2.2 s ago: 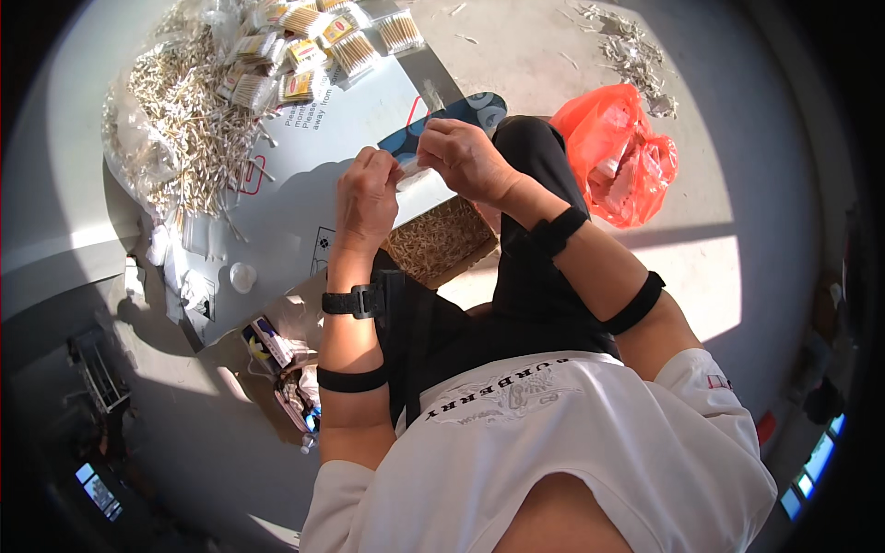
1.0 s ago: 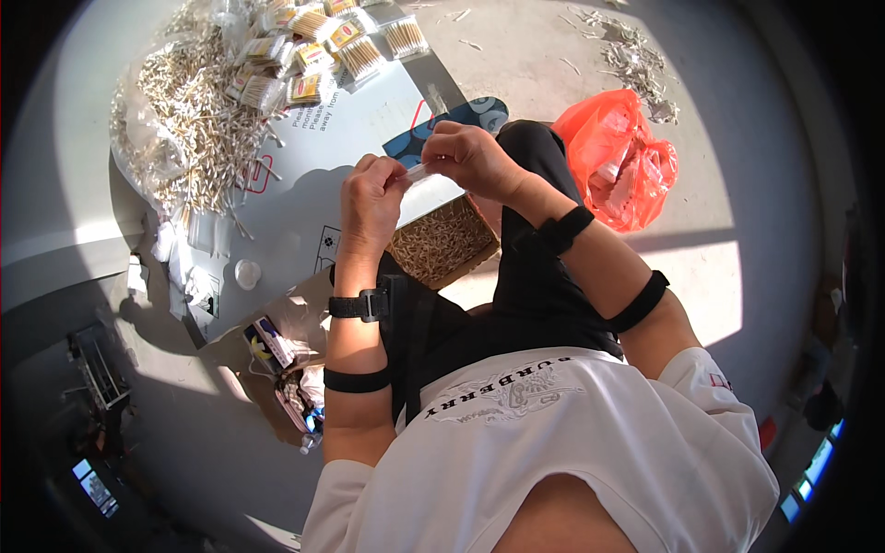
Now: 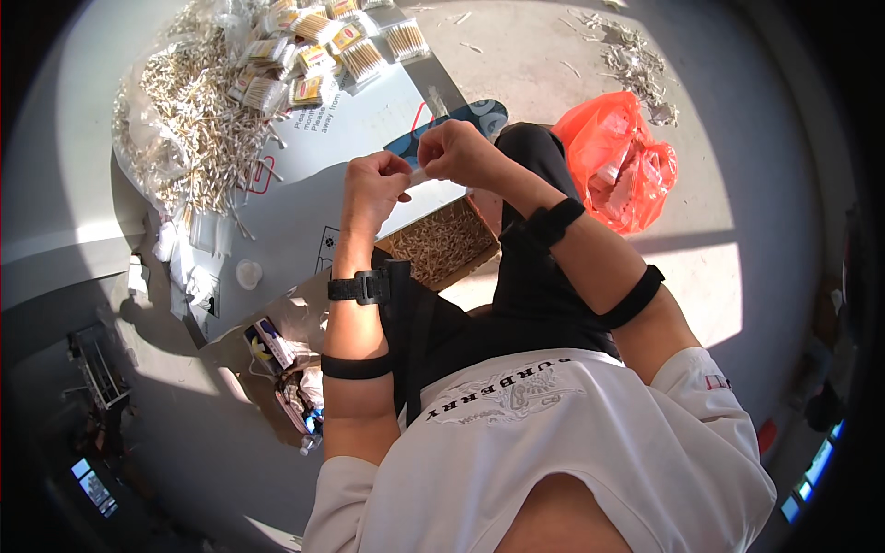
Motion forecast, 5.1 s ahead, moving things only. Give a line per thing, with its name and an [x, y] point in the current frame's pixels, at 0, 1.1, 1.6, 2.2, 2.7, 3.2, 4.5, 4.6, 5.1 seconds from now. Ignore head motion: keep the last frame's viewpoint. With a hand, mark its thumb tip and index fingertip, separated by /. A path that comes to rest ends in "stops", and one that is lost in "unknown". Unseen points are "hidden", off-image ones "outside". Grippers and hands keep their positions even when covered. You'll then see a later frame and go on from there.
clear pack of cotton swabs: [418, 176] [412, 170] [415, 174] [418, 174] [421, 178] [423, 178] [421, 175] [425, 174] [426, 211]
left hand: [405, 174]/[408, 173] [416, 182]/[403, 166] [418, 178]/[408, 172] [418, 177]/[410, 172] [424, 175]/[418, 180] [411, 176]/[416, 177] [398, 182]/[395, 180] [396, 180]/[392, 180] [455, 225]/[428, 187]
right hand: [425, 173]/[428, 167] [429, 169]/[428, 157] [425, 175]/[424, 166] [421, 175]/[427, 168] [417, 179]/[430, 173] [428, 172]/[432, 173] [430, 182]/[422, 159] [433, 192]/[424, 172] [425, 206]/[406, 183]

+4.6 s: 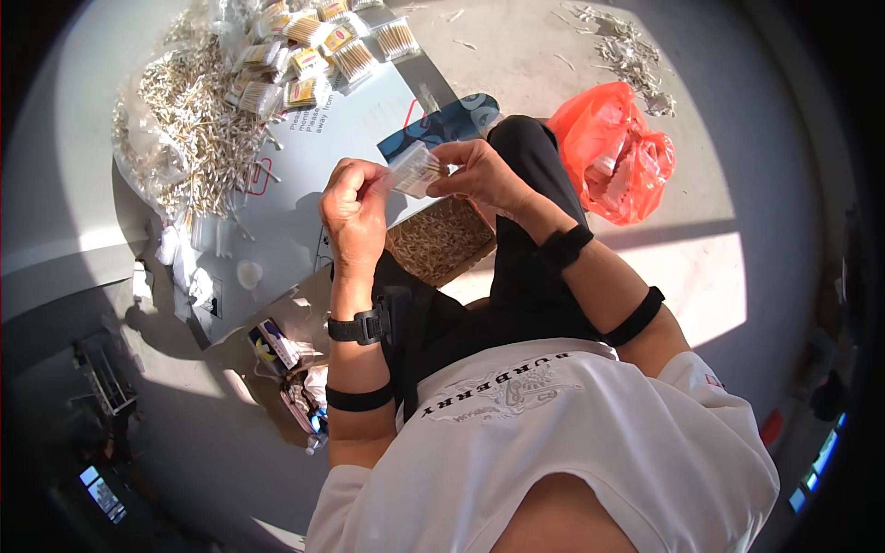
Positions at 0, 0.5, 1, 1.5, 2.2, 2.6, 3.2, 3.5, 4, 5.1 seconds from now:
clear pack of cotton swabs: [416, 170] [415, 204] [438, 242] [443, 273] [386, 214] [366, 225] [374, 225] [388, 189] [416, 178] [391, 201]
left hand: [387, 176]/[383, 177] [443, 217]/[414, 180] [459, 247]/[435, 229] [473, 275]/[454, 252] [314, 209]/[329, 205] [339, 210]/[358, 187] [349, 212]/[356, 184] [363, 204]/[373, 179] [378, 194]/[391, 174] [362, 187]/[384, 169]
right hand: [425, 188]/[416, 168] [416, 200]/[395, 178] [416, 216]/[395, 199] [418, 238]/[391, 218] [402, 257]/[402, 189] [386, 285]/[390, 215] [400, 283]/[389, 216] [395, 238]/[394, 176] [392, 209]/[401, 162] [386, 240]/[392, 186]

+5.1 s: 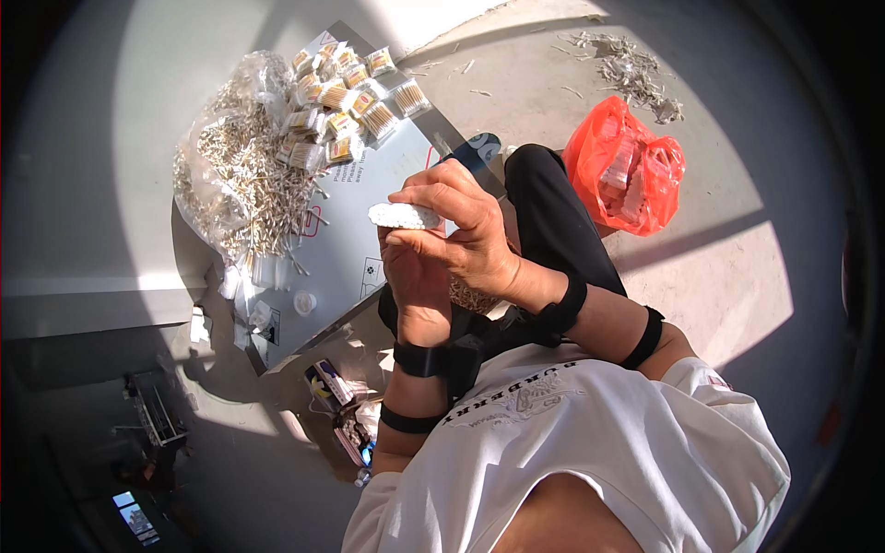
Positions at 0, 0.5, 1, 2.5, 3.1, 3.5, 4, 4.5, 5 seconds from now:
clear pack of cotton swabs: [405, 217] [405, 214] [405, 211] [393, 220] [403, 206] [426, 220] [434, 224] stops
left hand: [387, 213]/[403, 198] [387, 219]/[401, 192] [392, 220]/[404, 197] [387, 219]/[391, 201] [382, 209]/[385, 204] [416, 216]/[418, 211] [421, 222]/[420, 219] [420, 216]/[418, 218] [421, 209]/[417, 208]
right hand: [398, 239]/[397, 199] [399, 234]/[398, 195] [400, 238]/[398, 196] [405, 251]/[398, 198] [413, 230]/[411, 189] [450, 215]/[436, 179] [437, 215]/[439, 211] [437, 212]/[438, 206] [433, 206]/[437, 198]

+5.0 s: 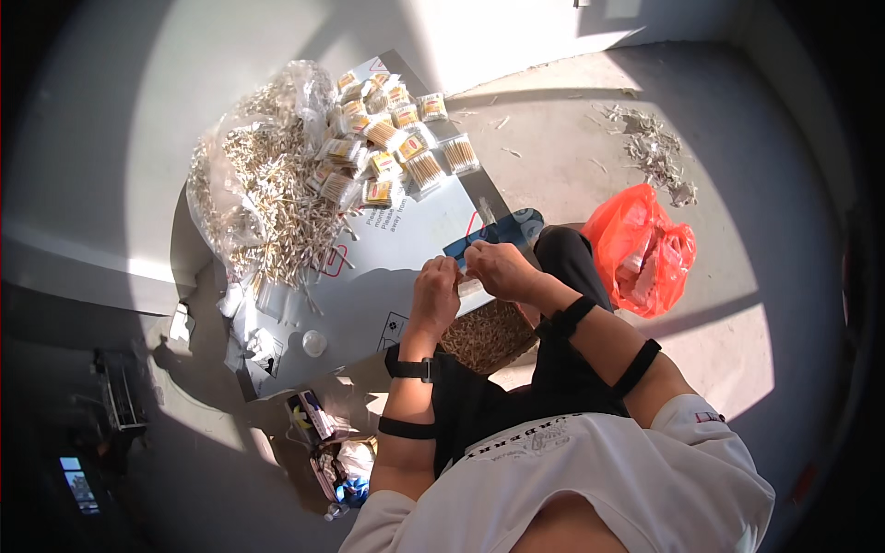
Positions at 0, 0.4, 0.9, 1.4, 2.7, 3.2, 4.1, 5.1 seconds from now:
clear pack of cotton swabs: [467, 283] [457, 267] [459, 268] [464, 269] [462, 268] [458, 268] [465, 287] [459, 275]
left hand: [456, 272]/[454, 272] [457, 292]/[457, 293] [469, 308]/[469, 272] [465, 297]/[465, 257] [441, 253]/[450, 268] [466, 276]/[457, 261] [486, 297]/[475, 274] [456, 291]/[456, 290]
right hand: [469, 272]/[474, 265] [479, 291]/[478, 287] [479, 300]/[480, 293] [480, 302]/[481, 295] [477, 288]/[479, 287] [472, 290]/[470, 256] [470, 290]/[460, 268] [464, 291]/[463, 289]

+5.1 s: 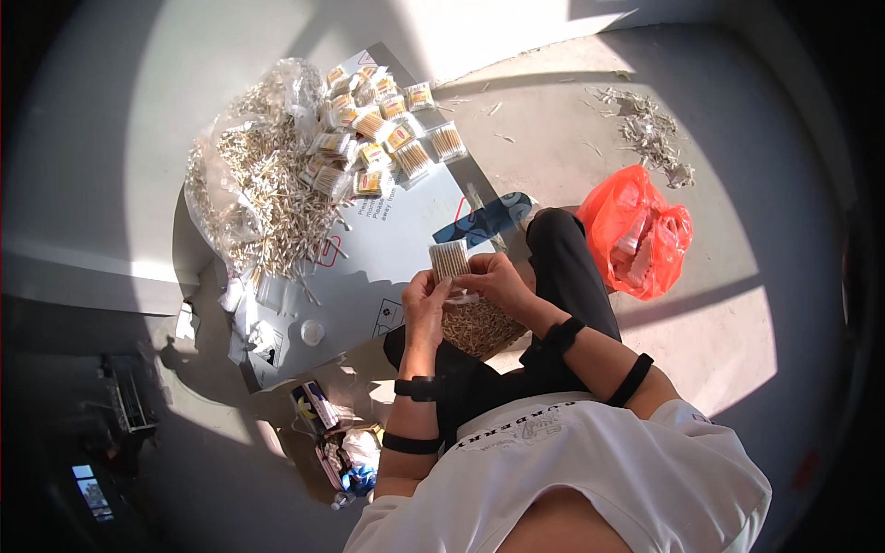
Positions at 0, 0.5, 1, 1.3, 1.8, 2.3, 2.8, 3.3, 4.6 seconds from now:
clear pack of cotton swabs: [448, 261] [371, 175] [366, 150] stops
empty clear plastic bag: hidden hidden hidden hidden hidden hidden hidden [269, 302] [288, 298]
left hand: [446, 277]/[446, 275] [373, 189]/[372, 187] [406, 180]/[403, 179] [633, 332]/[623, 298] [461, 255]/[436, 227] [291, 303]/[286, 304] [289, 296]/[284, 301] [284, 303]/[281, 307] [323, 306]/[327, 305]
right hand: [453, 277]/[453, 275] [460, 260]/[463, 258] [459, 212]/[457, 218] [456, 164]/[454, 166] [466, 136]/[475, 131] [426, 164]/[441, 133] [434, 196]/[435, 182] [382, 252]/[387, 264] [441, 279]/[434, 281]

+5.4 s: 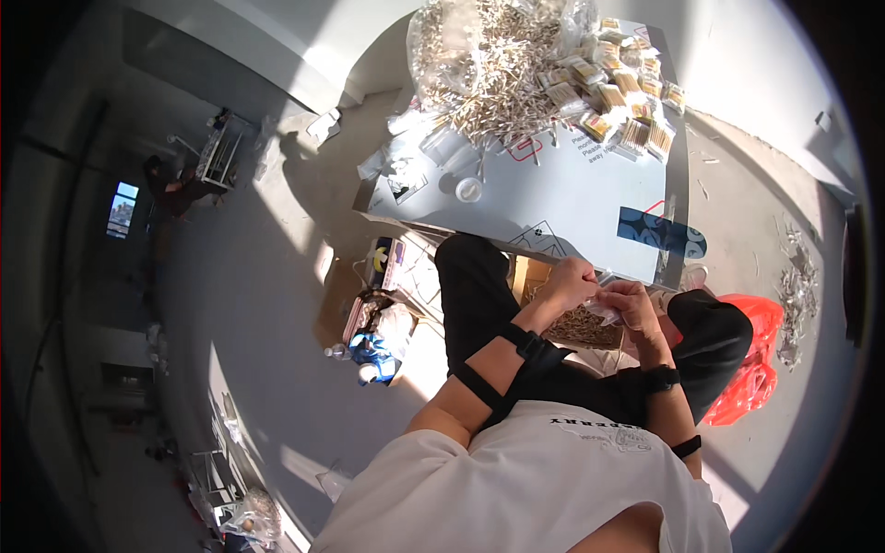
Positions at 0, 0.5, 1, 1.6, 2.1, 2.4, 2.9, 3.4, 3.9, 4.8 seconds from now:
empty clear plastic bag: [600, 301] [641, 266] [654, 271] [672, 266] [701, 271] [696, 271] [684, 265] [662, 250] [678, 255] [700, 256]
clear pack of cotton swabs: [660, 140] [660, 140] [660, 140] [660, 140] [660, 140] [660, 140] [660, 140] [660, 140] [677, 150] [656, 190]
clear pack of cotton swabs: [635, 134] [635, 134] [635, 134] [635, 134] [635, 134] [635, 134] [635, 134] [635, 134] [638, 144] [643, 162]
left hand: [599, 286]/[593, 288] [632, 272]/[624, 281] [645, 286]/[636, 284] [656, 258]/[659, 254] [708, 245]/[709, 241] [704, 242]/[708, 239] [697, 234]/[698, 233] [671, 224]/[670, 223] [676, 173]/[676, 139] [633, 170]/[628, 144]
right hand: [605, 294]/[604, 299] [638, 278]/[638, 282] [652, 278]/[646, 288] [665, 271]/[660, 285] [708, 265]/[702, 271] [704, 266]/[697, 270] [695, 258]/[690, 265] [661, 255]/[665, 258] [688, 262]/[696, 273] [660, 208]/[668, 174]

